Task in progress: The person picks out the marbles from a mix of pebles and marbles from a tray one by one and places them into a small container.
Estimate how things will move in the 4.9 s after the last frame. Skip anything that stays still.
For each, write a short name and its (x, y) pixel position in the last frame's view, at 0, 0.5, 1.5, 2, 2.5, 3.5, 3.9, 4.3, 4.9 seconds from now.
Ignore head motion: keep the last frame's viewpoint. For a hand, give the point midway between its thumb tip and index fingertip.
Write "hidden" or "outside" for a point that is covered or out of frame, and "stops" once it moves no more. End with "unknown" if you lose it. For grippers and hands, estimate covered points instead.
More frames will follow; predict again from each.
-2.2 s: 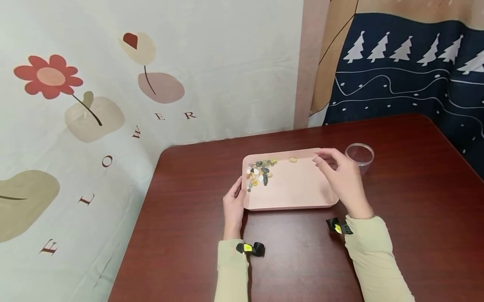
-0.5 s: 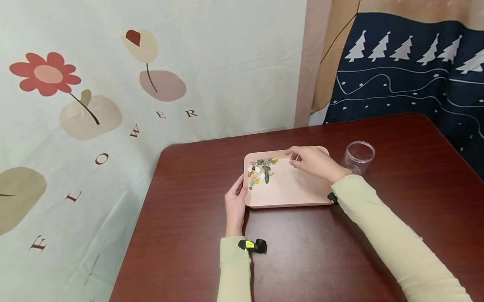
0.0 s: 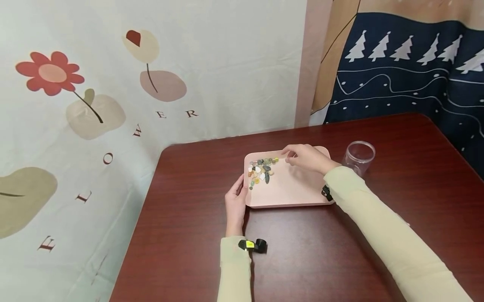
yellow-green glass marble: (276, 159) (276, 159) (276, 159) (279, 160) hidden hidden (286, 158) (286, 157) (289, 162)
right hand: (277, 158) (273, 160) (270, 165) (274, 165) (276, 166) (282, 159) (279, 159) (279, 159) (282, 164)

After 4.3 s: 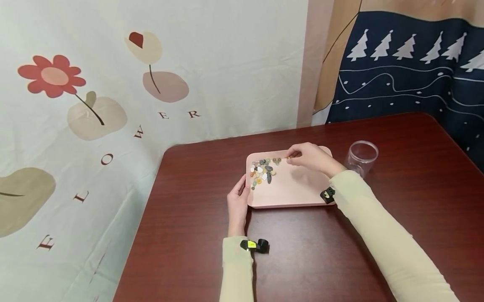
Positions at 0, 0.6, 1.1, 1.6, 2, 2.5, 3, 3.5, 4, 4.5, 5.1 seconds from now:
yellow-green glass marble: (287, 158) (290, 163) (294, 165) (296, 164) (299, 164) (305, 161) (318, 155) (329, 149) (345, 144) (358, 141) (371, 139)
right hand: (281, 160) (284, 164) (287, 166) (289, 166) (292, 165) (299, 162) (312, 157) (324, 151) (339, 145) (352, 142) (365, 140)

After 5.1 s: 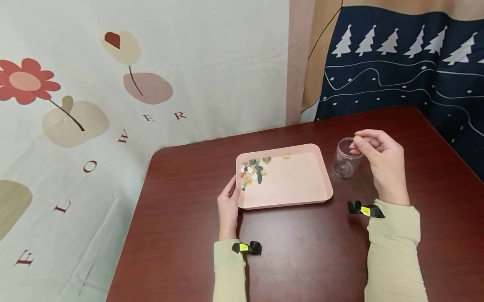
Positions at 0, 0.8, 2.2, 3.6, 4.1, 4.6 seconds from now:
yellow-green glass marble: (357, 136) (365, 137) (356, 141) (352, 170) stops

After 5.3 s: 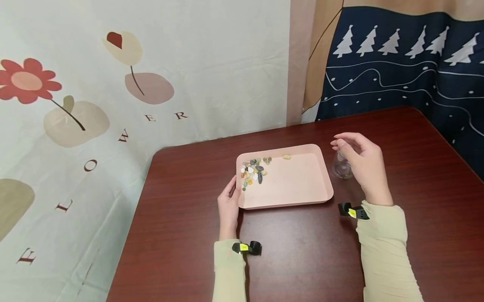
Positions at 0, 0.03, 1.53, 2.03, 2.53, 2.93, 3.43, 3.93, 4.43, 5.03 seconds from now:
right hand: (332, 139) (330, 139) (288, 156) (279, 155) (270, 155) (266, 155) (263, 159) (260, 164) stops

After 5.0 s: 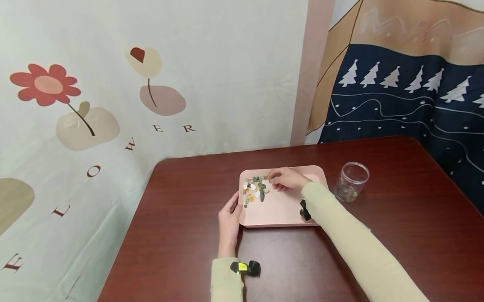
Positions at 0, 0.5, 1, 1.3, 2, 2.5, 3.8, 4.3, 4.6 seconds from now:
dark green glass marble: (267, 178) (267, 178) (267, 178) (267, 178) (267, 177) (268, 179) (285, 178) (295, 178) (299, 176)
right hand: (263, 180) (262, 185) (264, 185) (264, 185) (262, 180) (261, 181) (276, 178) (287, 178) (292, 177)

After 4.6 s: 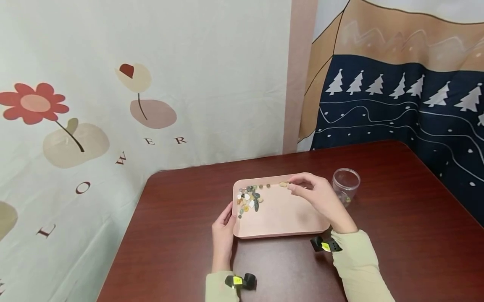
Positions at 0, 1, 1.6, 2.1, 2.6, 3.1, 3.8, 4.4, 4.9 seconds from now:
dark green glass marble: (289, 184) (307, 175) (322, 169) (333, 168) (341, 166) (349, 166) (361, 165) (356, 167) (352, 169)
right hand: (283, 185) (301, 177) (316, 171) (327, 168) (335, 167) (342, 166) (355, 165) (350, 166) (346, 169)

